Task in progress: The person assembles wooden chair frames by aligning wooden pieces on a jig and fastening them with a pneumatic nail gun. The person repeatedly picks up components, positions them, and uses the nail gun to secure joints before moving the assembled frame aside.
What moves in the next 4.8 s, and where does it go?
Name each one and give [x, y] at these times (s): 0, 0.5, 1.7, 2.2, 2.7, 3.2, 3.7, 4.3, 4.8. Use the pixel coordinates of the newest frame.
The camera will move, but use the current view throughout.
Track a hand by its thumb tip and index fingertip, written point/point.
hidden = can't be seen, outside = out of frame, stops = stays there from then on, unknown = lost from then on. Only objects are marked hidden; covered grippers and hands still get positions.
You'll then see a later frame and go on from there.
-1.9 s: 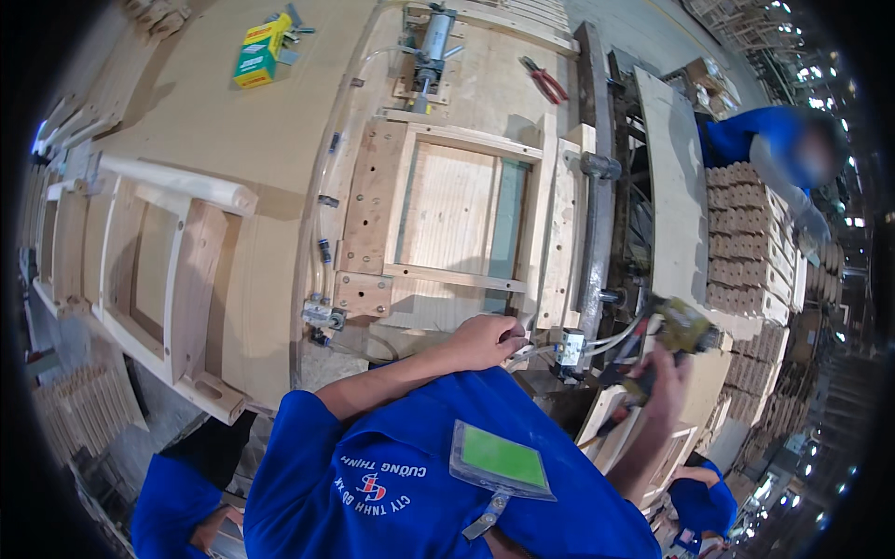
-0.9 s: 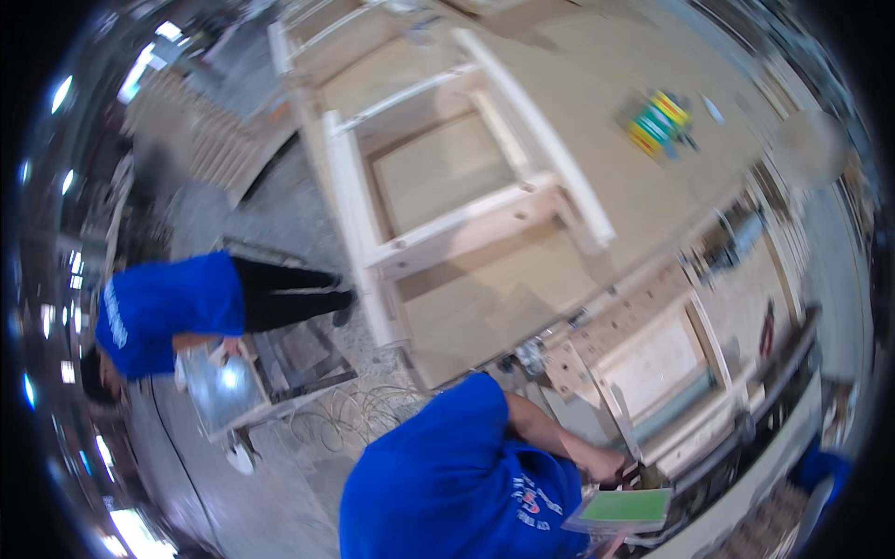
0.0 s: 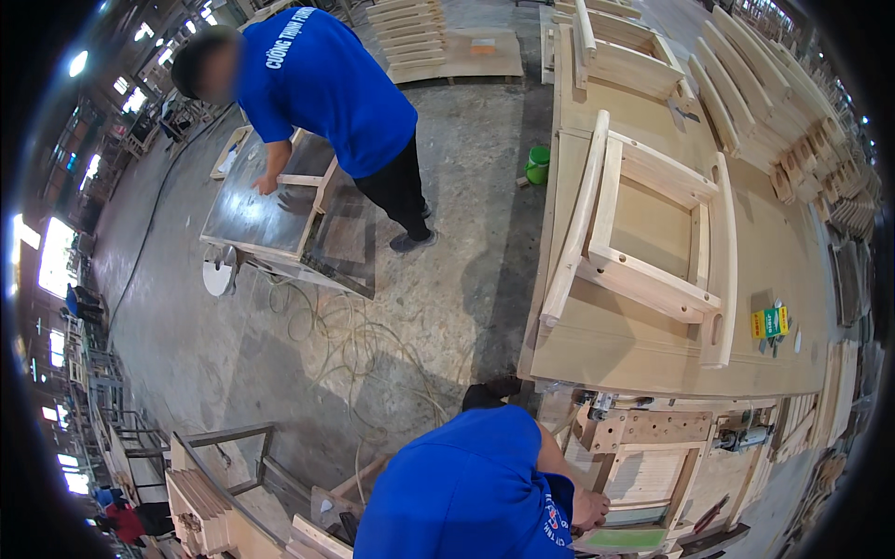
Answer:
yellow-green pneumatic nail gun: hidden hidden [674, 558] [682, 547] [683, 543] [719, 470] [715, 461] [712, 464] [670, 459]
left hand: [576, 533]/[589, 529] [577, 532]/[589, 526] [591, 538]/[593, 533] [620, 545]/[623, 537] [619, 547]/[625, 540] [661, 504]/[664, 494] [668, 499]/[670, 488] [672, 502]/[668, 494] [603, 500]/[595, 508]
right hand: [622, 478]/[628, 476] [625, 485]/[629, 484] [665, 555]/[658, 553] [669, 545]/[662, 544] [670, 540]/[661, 542] [692, 477]/[693, 478] [690, 473]/[694, 473] [688, 480]/[694, 474] [619, 491]/[631, 472]

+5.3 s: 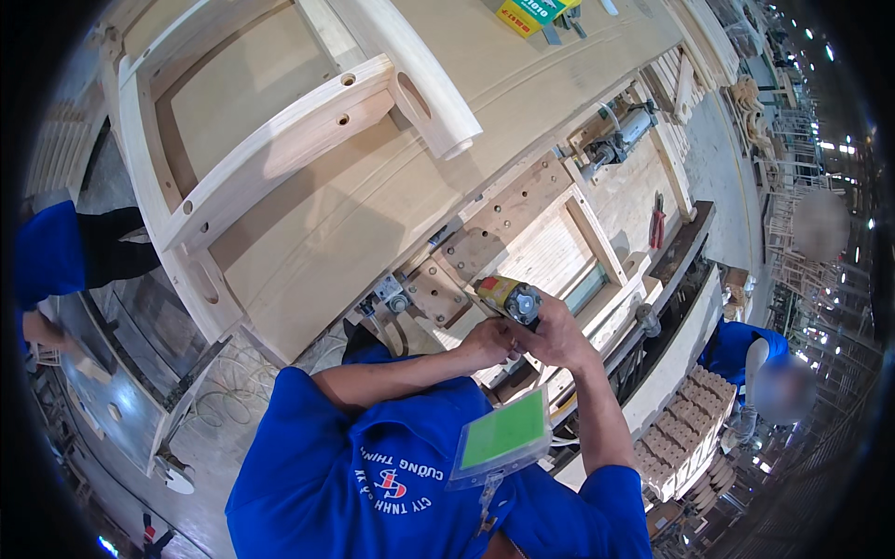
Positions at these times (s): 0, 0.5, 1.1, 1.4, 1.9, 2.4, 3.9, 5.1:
yellow-green pneumatic nail gun: [512, 302] [601, 378] [627, 445] [633, 429] [633, 446] [633, 446] hidden hidden
wooden chair side frame with one long rail: [543, 271] [543, 271] [543, 271] [543, 271] [543, 271] [540, 274] [510, 266] [101, 338]
left hand: [516, 332]/[523, 343] [506, 346]/[509, 328] [421, 270]/[424, 270] [443, 306]/[441, 295] [503, 343]/[515, 326] [499, 336]/[505, 324] [424, 458]/[452, 457] [119, 389]/[110, 382]
right hand: [511, 329]/[504, 302] [581, 380]/[576, 377] [610, 441]/[623, 445] [617, 421]/[631, 427] [548, 439]/[546, 429] [530, 440]/[527, 431] [540, 444]/[600, 405] [115, 325]/[110, 296]

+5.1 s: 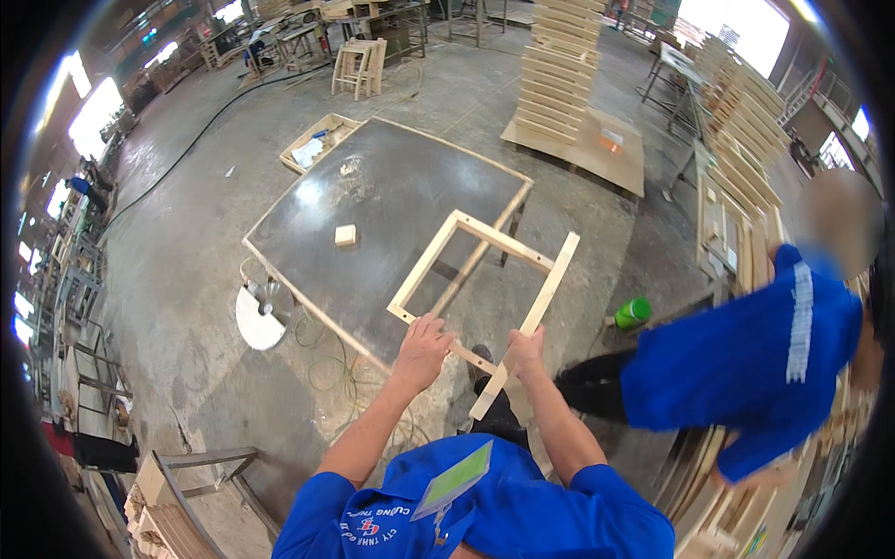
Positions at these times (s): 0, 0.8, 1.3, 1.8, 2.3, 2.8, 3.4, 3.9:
wooden chair side frame with one long rail: [484, 299] [462, 249] [459, 244] [456, 246] [454, 244] [457, 243] [457, 243] [450, 234]
left hand: [448, 346]/[455, 330] [431, 358]/[418, 351] [444, 272]/[432, 281] [441, 272]/[424, 279] [437, 269]/[409, 260] [431, 270]/[412, 257] [441, 277]/[416, 262] [441, 276]/[436, 276]
right hand: [508, 333]/[528, 318] [480, 263]/[494, 270] [500, 225]/[498, 203] [500, 225]/[491, 209] [490, 226]/[476, 203] [491, 226]/[474, 200] [487, 221]/[470, 197] [473, 211]/[456, 188]

